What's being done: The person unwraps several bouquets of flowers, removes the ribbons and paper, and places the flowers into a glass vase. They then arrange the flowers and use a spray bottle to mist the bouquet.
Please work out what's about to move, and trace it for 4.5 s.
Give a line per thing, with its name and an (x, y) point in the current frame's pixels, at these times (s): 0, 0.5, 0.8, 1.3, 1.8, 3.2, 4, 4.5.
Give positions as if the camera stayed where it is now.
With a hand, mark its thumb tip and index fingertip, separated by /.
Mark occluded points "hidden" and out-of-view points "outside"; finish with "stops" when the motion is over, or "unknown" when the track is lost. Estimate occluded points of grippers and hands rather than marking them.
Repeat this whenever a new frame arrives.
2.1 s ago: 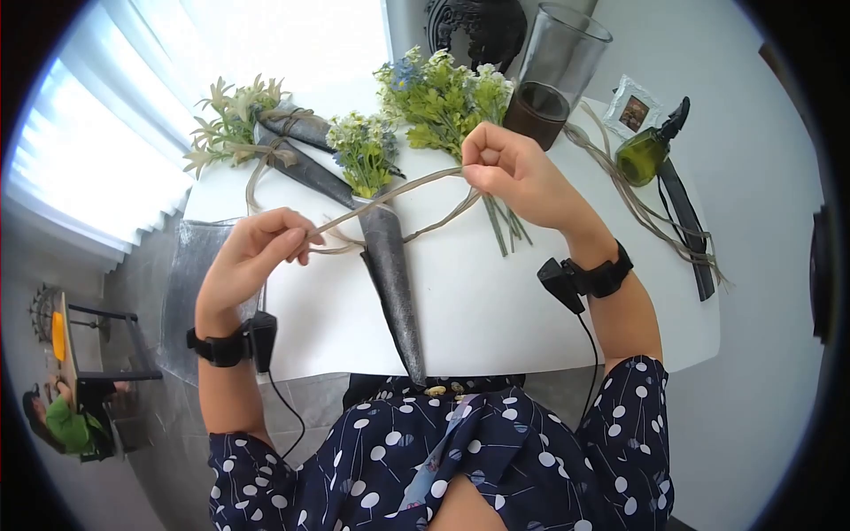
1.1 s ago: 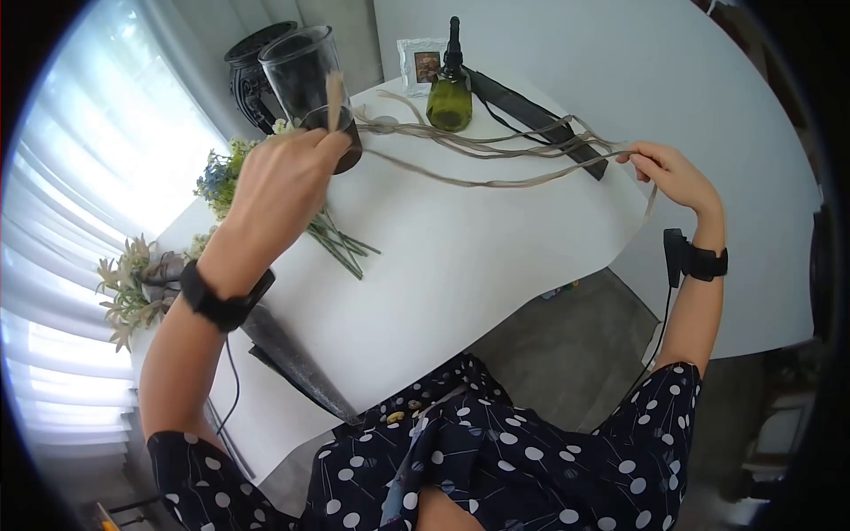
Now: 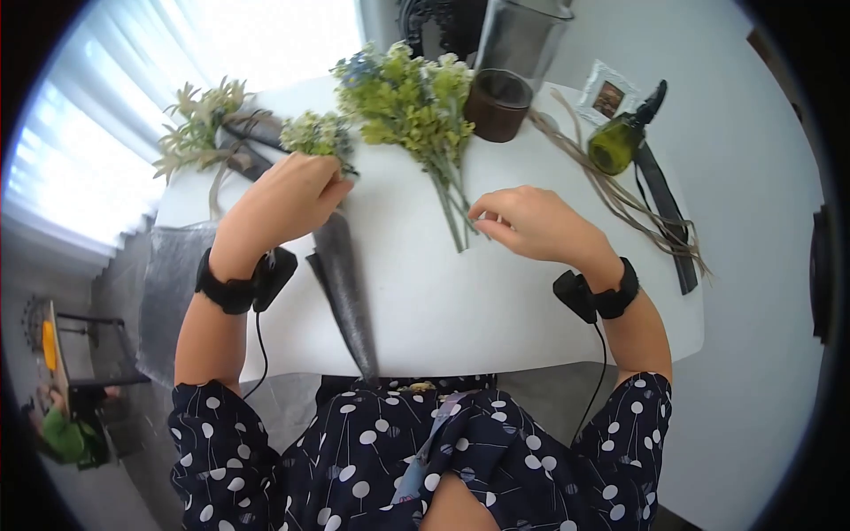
grey wrapping paper: (343, 285) (333, 287) (353, 267) (341, 235) (337, 257) (172, 239) (163, 315) (160, 312)
bunch of small white and blue flowers: (316, 138) (297, 150) (291, 140) (219, 132) (258, 152) (397, 111) (397, 111) hidden
dark grey wrapping paper: (250, 162) (250, 162) (250, 162) (250, 162) (250, 162) (250, 162) (250, 162) (257, 184)
left hand: (344, 183)/(325, 187) (302, 220)/(300, 246) (299, 197)/(315, 212) (275, 200)/(287, 189) (276, 205)/(297, 202) (108, 216)/(133, 191) (127, 302)/(124, 292) (219, 193)/(221, 182)
right hand: (485, 224)/(483, 220) (313, 234)/(335, 224) (321, 195)/(329, 189) (334, 156)/(319, 197) (322, 236)/(328, 225) (472, 167)/(497, 159) (350, 218)/(364, 195) (274, 201)/(289, 178)

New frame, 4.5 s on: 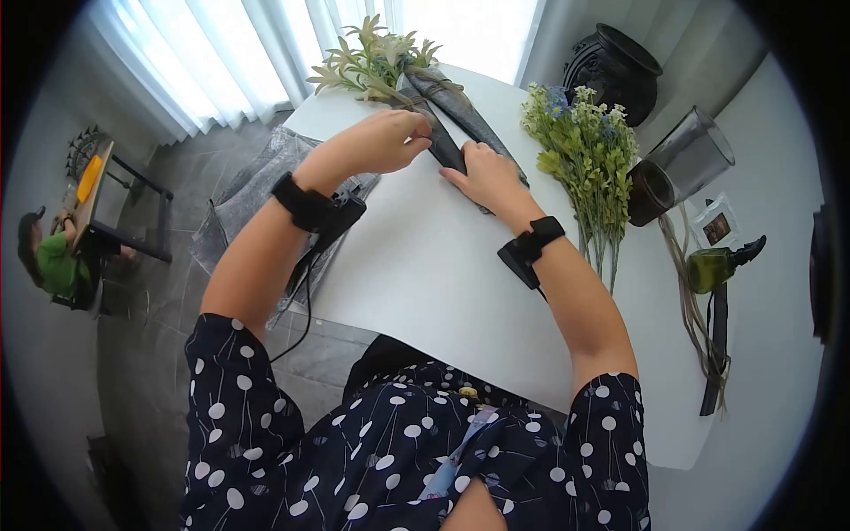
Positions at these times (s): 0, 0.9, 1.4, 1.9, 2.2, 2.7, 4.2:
beige raffia ribbon: (409, 104) (524, 214) (513, 232) (513, 230) (514, 221) (535, 215) (515, 225)
dark grey wrapping paper: (448, 153) (525, 258) (516, 288) stops
bunch of cream lilies: (361, 69) (447, 103) (476, 138) stops
left hand: (423, 144)/(423, 134) (468, 192)/(471, 172) (483, 226)/(487, 217) (492, 231)/(487, 217) (488, 229)/(478, 225) (484, 229)/(471, 226) (476, 223)/(487, 214)
right hand: (451, 173)/(471, 160) (534, 325)/(549, 317) (542, 287)/(563, 287) (512, 216)/(518, 214) (542, 199)/(545, 203) (636, 167)/(635, 170) (537, 219)/(528, 211)

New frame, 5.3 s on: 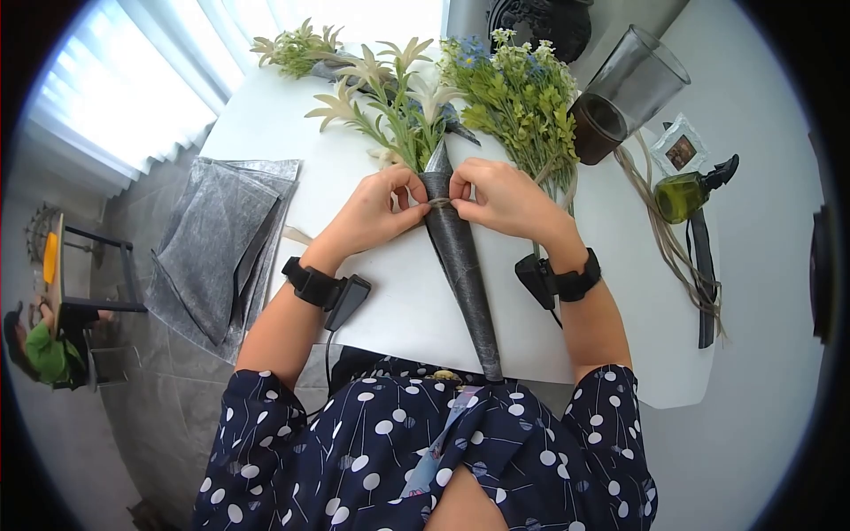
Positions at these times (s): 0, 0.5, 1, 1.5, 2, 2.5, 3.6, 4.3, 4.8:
beige raffia ribbon: (441, 203) (476, 140) (535, 145) (667, 253) (682, 252) hidden hidden hidden hidden
dark grey wrapping paper: (460, 263) (460, 263) (460, 263) (460, 263) (460, 263) (460, 263) (445, 251) (473, 257) (447, 284)
bunch of cream lilies: (394, 109) (394, 109) (394, 109) (394, 109) (394, 109) (394, 109) (389, 90) (412, 109) (433, 144)
left hand: (424, 212)/(419, 202) (395, 180)/(402, 183) (319, 130)/(327, 126) (610, 175)/(647, 156) (625, 187)/(642, 159) (544, 178)/(530, 172) (408, 169)/(422, 173) (402, 158)/(435, 180) (412, 194)/(424, 200)
right hand: (462, 202)/(465, 195) (568, 121)/(562, 119) (733, 197)/(726, 193) (743, 315)/(740, 324) (739, 288)/(744, 285) (612, 228)/(613, 220) (451, 200)/(438, 189) (498, 168)/(449, 169) (483, 242)/(504, 220)

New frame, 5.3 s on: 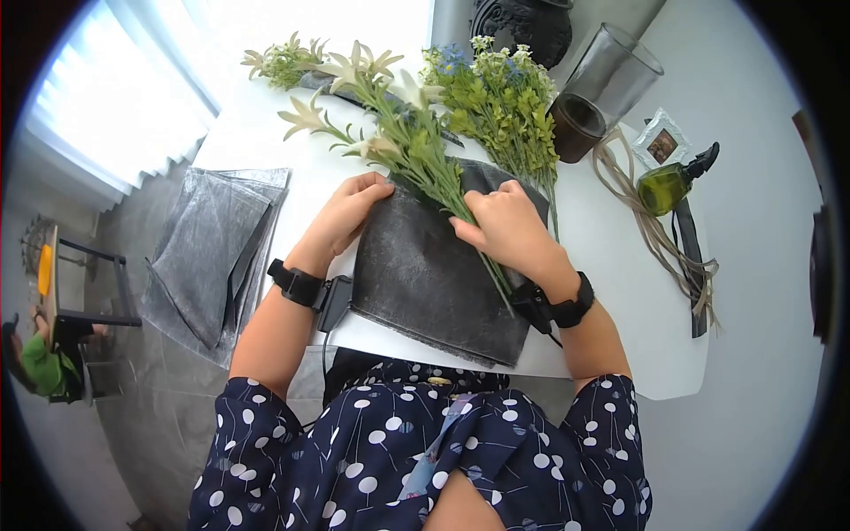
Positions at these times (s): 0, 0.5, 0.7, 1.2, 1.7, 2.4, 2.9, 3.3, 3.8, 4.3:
dark grey wrapping paper: (432, 265) (343, 223) (242, 213) (199, 268) (204, 270) (214, 271) (202, 256) stops
bunch of cream lilies: (412, 149) (541, 77) (526, 109) (519, 108) stops
beige raffia ribbon: hidden hidden hidden (333, 82) (333, 82) (333, 82) (333, 82) (359, 135) (390, 178) (388, 195)
silver-grey wrapping paper: (325, 84) (325, 84) (325, 84) (325, 84) (325, 84) (325, 84) (362, 98) (385, 179) (410, 230) (406, 219)
bunch of lilies and small white flowers: (284, 62) (284, 62) (284, 62) (284, 62) (284, 62) (284, 62) (287, 62) (322, 85) (339, 107) (339, 109)
left hand: (391, 186)/(394, 193) (280, 142)/(287, 152) (180, 154)/(194, 158) (156, 224)/(160, 226) (167, 221)/(167, 219) (199, 227)/(206, 196) (297, 139)/(299, 127) (338, 145)/(327, 143) (372, 174)/(369, 169) (377, 191)/(373, 179)
right hand: (456, 225)/(481, 222) (551, 165)/(572, 172) (544, 193)/(564, 195) (546, 189)/(577, 190) (293, 233)/(286, 204) (269, 268)/(253, 234) (408, 127)/(417, 105) (440, 234)/(429, 190) (407, 205)/(431, 196) (414, 275)/(427, 267)

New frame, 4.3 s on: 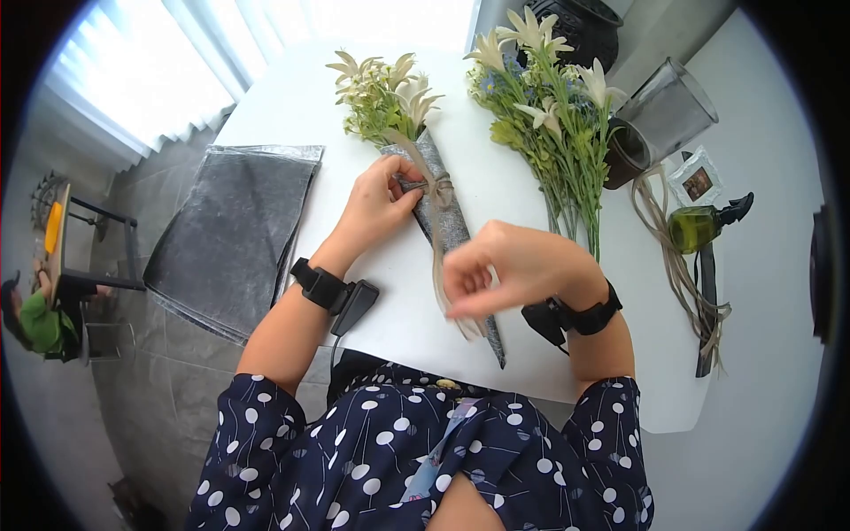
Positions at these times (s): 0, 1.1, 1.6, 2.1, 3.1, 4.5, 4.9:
beige raffia ribbon: (436, 206) (432, 187) (431, 198) (450, 156) (603, 175) (659, 301) (659, 301)
bunch of lilies and small white flowers: (382, 100) (385, 102) (385, 102) (385, 102) (385, 102) (385, 102) (396, 86)
left hand: (417, 194)/(414, 181) (274, 135)/(260, 131) (419, 202)/(417, 190) (417, 191)/(413, 187) (328, 87)/(338, 74) (425, 180)/(413, 180) (408, 167)/(411, 177)
right hand: (454, 296)/(467, 288) (562, 110)/(568, 113) (448, 207)/(452, 194) (499, 139)/(495, 141) (753, 295)/(747, 312) (503, 245)/(514, 225) (432, 218)/(457, 166)

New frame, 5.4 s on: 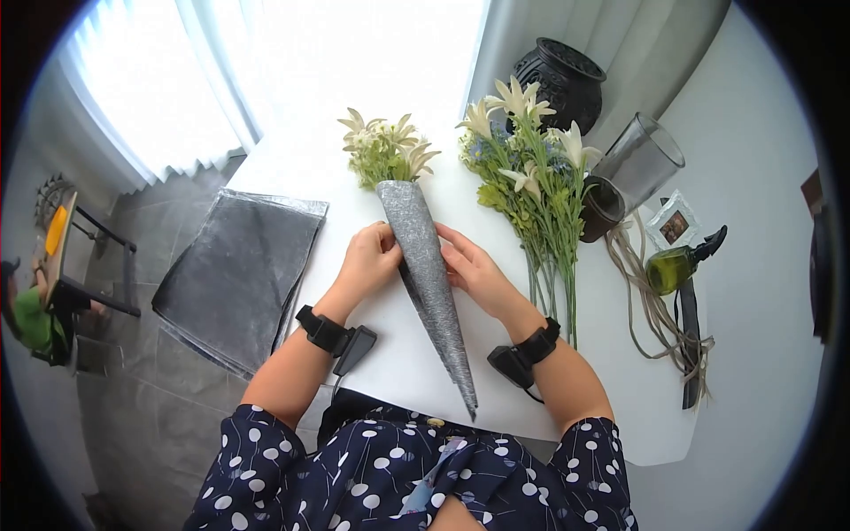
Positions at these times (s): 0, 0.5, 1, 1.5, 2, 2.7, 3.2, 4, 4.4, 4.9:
silver-grey wrapping paper: (426, 279) (417, 264) (442, 289) (418, 297) (436, 298) (430, 292) (309, 253) (242, 284) (243, 281) (243, 277)
bunch of lilies and small white flowers: (385, 150) (381, 139) (398, 165) (399, 170) (399, 170) (415, 199) (489, 129) (521, 133) (544, 185) (537, 173)
left hand: (404, 239)/(404, 236) (379, 209)/(422, 214) (357, 205)/(373, 203) (392, 216)/(396, 218) (399, 227)/(412, 220) (382, 251)/(366, 236) (220, 222)/(213, 202) (286, 276)/(280, 233) (309, 259)/(298, 211) (526, 233)/(514, 238)
right hand: (440, 250)/(431, 232) (453, 235)/(435, 234) (445, 265)/(412, 256) (423, 328)/(416, 260) (501, 252)/(514, 190) (453, 283)/(476, 280) (508, 241)/(510, 238) (547, 230)/(567, 244) (575, 267)/(592, 273) (547, 254)/(555, 231)

